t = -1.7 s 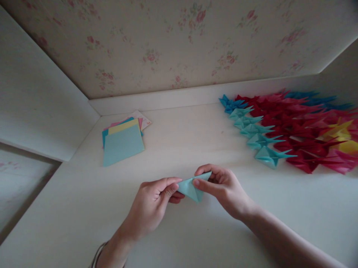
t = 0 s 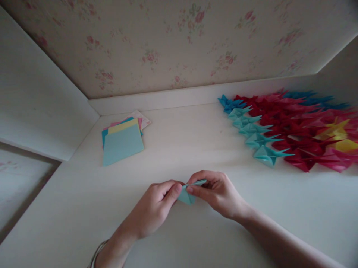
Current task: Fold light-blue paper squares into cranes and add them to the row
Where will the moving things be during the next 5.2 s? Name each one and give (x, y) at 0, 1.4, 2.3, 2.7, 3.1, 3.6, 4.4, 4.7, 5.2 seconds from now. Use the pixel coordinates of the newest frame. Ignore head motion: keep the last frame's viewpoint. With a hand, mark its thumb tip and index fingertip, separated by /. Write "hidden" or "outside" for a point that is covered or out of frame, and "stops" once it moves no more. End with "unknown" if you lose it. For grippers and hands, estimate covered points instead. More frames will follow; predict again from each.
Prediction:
light-blue origami crane: (187, 193) (185, 182) (186, 185) (187, 191) (190, 191) (181, 176) (188, 186) stops
left hand: (183, 186)/(187, 198) (174, 176)/(181, 182) (181, 185)/(180, 188) (186, 192)/(184, 207) (187, 188)/(180, 208) (181, 181)/(176, 197) (186, 193)/(181, 174) (185, 190)/(188, 175) (182, 189)/(186, 173)
right hand: (187, 187)/(187, 188) (194, 174)/(190, 180) (192, 176)/(189, 181) (188, 187)/(189, 185) (196, 172)/(193, 173) (197, 169)/(189, 164) (193, 175)/(190, 180) stops

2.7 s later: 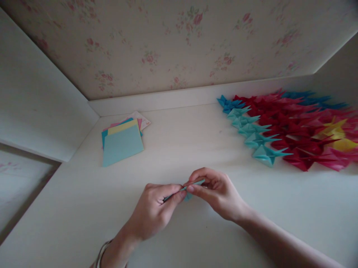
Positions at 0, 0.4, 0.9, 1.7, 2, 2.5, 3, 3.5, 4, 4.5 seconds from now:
light-blue origami crane: (187, 191) (190, 190) (180, 176) (187, 186) (189, 186) (189, 187) (176, 187) (182, 184) (184, 189) (183, 184)
left hand: (186, 192)/(184, 207) (187, 188)/(180, 207) (180, 181)/(176, 196) (186, 193)/(181, 174) (185, 190)/(187, 175) (182, 189)/(186, 173) (170, 190)/(184, 169) (175, 188)/(183, 165) (177, 190)/(188, 168) (175, 185)/(185, 168)
right hand: (188, 187)/(189, 185) (196, 171)/(193, 173) (196, 168)/(189, 164) (192, 175)/(189, 180) (193, 175)/(189, 179) (192, 176)/(187, 179) (183, 194)/(180, 170) (190, 192)/(185, 163) (194, 193)/(184, 166) (192, 186)/(180, 172)

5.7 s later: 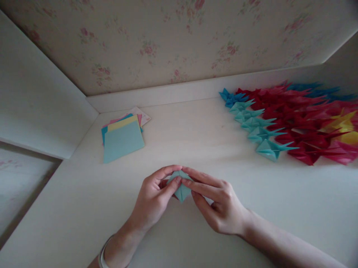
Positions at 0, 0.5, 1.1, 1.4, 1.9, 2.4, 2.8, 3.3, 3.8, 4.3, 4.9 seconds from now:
light-blue origami crane: (181, 187) (177, 193) (183, 184) (184, 186) (183, 178) (187, 183) (187, 179) (186, 178) (188, 174) (184, 173) (185, 173)
left hand: (182, 178)/(182, 167) (177, 173)/(179, 172) (186, 195)/(190, 176) (185, 195)/(191, 176) (178, 185)/(180, 174) (181, 185)/(186, 178) (180, 181)/(177, 172) (175, 180)/(180, 179) (178, 180)/(177, 176) (171, 178)/(173, 176) (175, 177)/(173, 179)
right hand: (198, 194)/(179, 182) (186, 202)/(176, 184) (192, 189)/(186, 182) (194, 191)/(189, 185) (192, 191)/(190, 180) (193, 186)/(190, 182) (195, 182)/(193, 172) (193, 180)/(191, 179) (197, 175)/(200, 175) (195, 177)/(196, 178) (196, 176)/(197, 177)

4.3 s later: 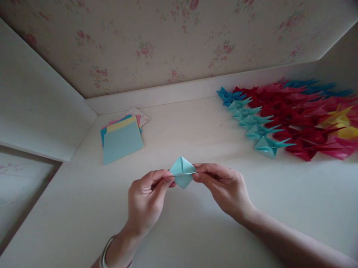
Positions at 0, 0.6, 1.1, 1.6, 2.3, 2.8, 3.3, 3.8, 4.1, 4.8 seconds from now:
light-blue origami crane: (182, 172) (183, 172) (185, 174) (182, 179) (182, 178) (186, 181) (190, 186) (192, 192) (196, 185) (185, 178)
left hand: (170, 177)/(171, 175) (174, 176)/(171, 178) (176, 176)/(175, 162) (178, 174)/(179, 162) (174, 172)/(180, 162) (183, 180)/(186, 163) (184, 186)/(192, 167) (182, 188)/(194, 183) (187, 190)/(196, 176) (179, 179)/(188, 178)
right hand: (194, 175)/(194, 176) (194, 174)/(195, 175) (194, 174)/(194, 176) (190, 179)/(189, 180) (191, 177)/(190, 176) (188, 175)/(182, 173) (188, 177)/(183, 177) (187, 176)/(184, 179) (191, 166)/(191, 171) (194, 170)/(188, 183)

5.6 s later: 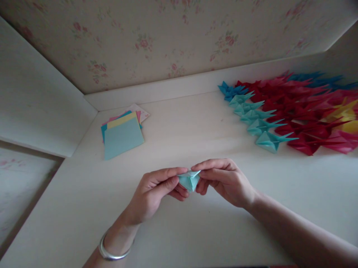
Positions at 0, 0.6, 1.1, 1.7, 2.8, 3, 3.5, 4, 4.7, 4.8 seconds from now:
light-blue origami crane: (189, 180) (189, 171) (185, 173) (185, 175) (185, 174) (183, 174) (184, 176) (191, 164) (186, 168) (186, 168)
left hand: (179, 179)/(187, 171) (181, 176)/(186, 173) (183, 172)/(186, 170) (183, 176)/(188, 178) (183, 173)/(188, 180) (183, 175)/(186, 179) (180, 174)/(189, 168) (178, 171)/(180, 167) (179, 173)/(185, 174) (179, 173)/(185, 175)
right hand: (200, 172)/(193, 170) (192, 182)/(188, 176) (190, 175)/(190, 186) (187, 177)/(189, 191) (186, 175)/(185, 187) (185, 176)/(185, 189) (185, 176)/(183, 188) (192, 171)/(186, 154) (193, 170)/(187, 175) (193, 170)/(187, 174)

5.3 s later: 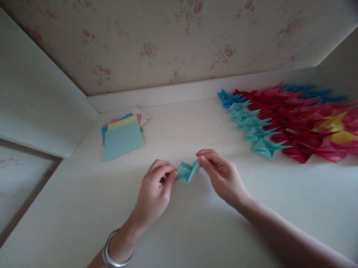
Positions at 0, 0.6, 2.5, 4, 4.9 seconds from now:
light-blue origami crane: (187, 172) (180, 162) hidden (209, 87) (209, 87)
light-blue paper square: (124, 141) (124, 141) (124, 141) (120, 136) (116, 129)
left hand: (177, 172)/(179, 176) (164, 163)/(164, 163) (172, 160)/(174, 166) (123, 150)/(123, 137) (118, 139)/(119, 140)

